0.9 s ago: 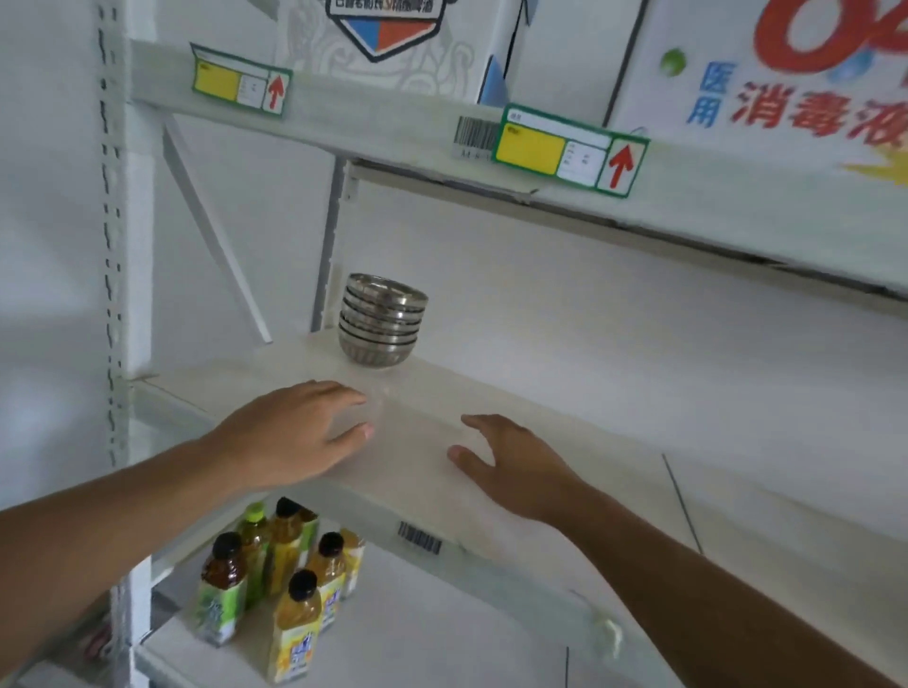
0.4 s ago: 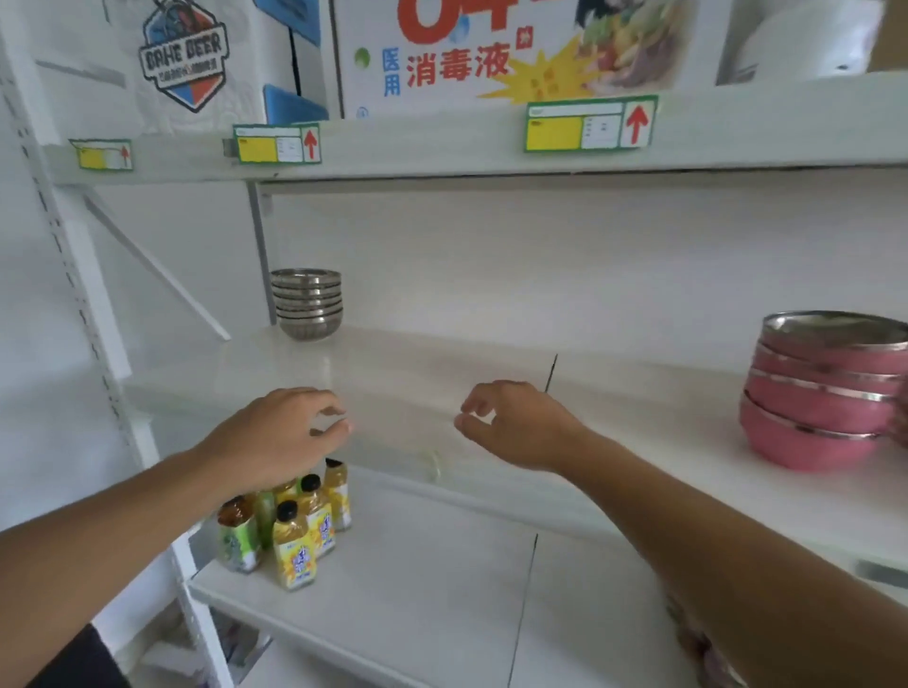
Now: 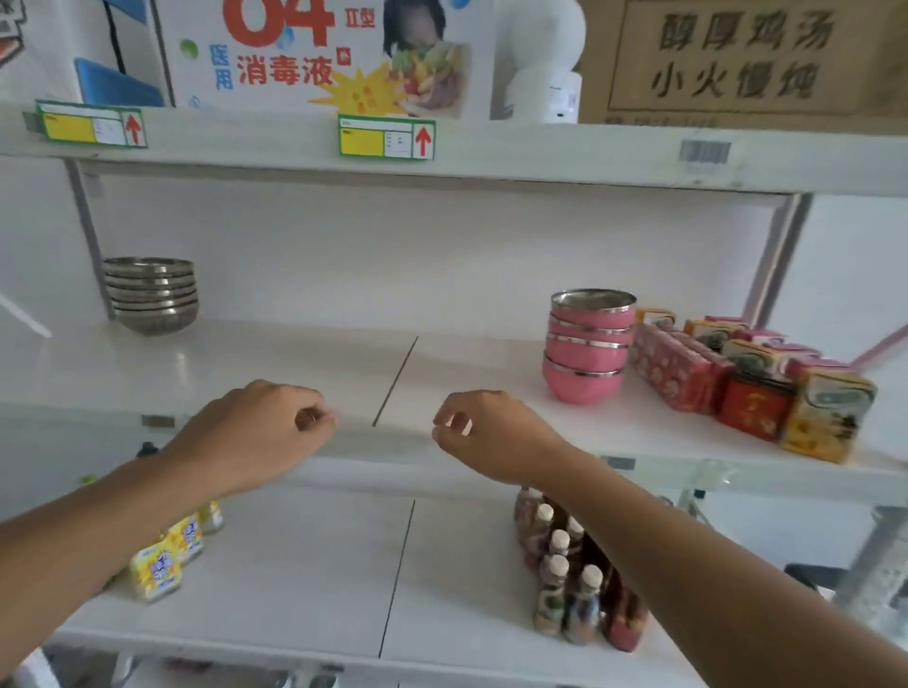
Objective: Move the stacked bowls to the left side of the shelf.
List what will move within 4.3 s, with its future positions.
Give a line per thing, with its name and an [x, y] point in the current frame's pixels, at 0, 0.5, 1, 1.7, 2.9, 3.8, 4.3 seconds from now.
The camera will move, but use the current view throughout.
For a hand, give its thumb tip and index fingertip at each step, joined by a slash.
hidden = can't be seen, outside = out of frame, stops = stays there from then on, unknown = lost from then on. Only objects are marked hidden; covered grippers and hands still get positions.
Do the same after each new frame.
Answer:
stack of pink bowls: [589, 346] [589, 346] [589, 346] [532, 333] [246, 320] [248, 317] [250, 296]
left hand: [335, 417]/[320, 433] [477, 445]/[461, 460] [587, 396]/[544, 386] [542, 388]/[495, 339] [237, 370]/[217, 324] [213, 353]/[202, 347] [223, 325]/[220, 314]
right hand: [438, 428]/[440, 428] [619, 452]/[623, 439] [622, 395]/[633, 362] [539, 386]/[536, 358] [262, 358]/[273, 332] [256, 345]/[284, 333] [259, 318]/[279, 309]

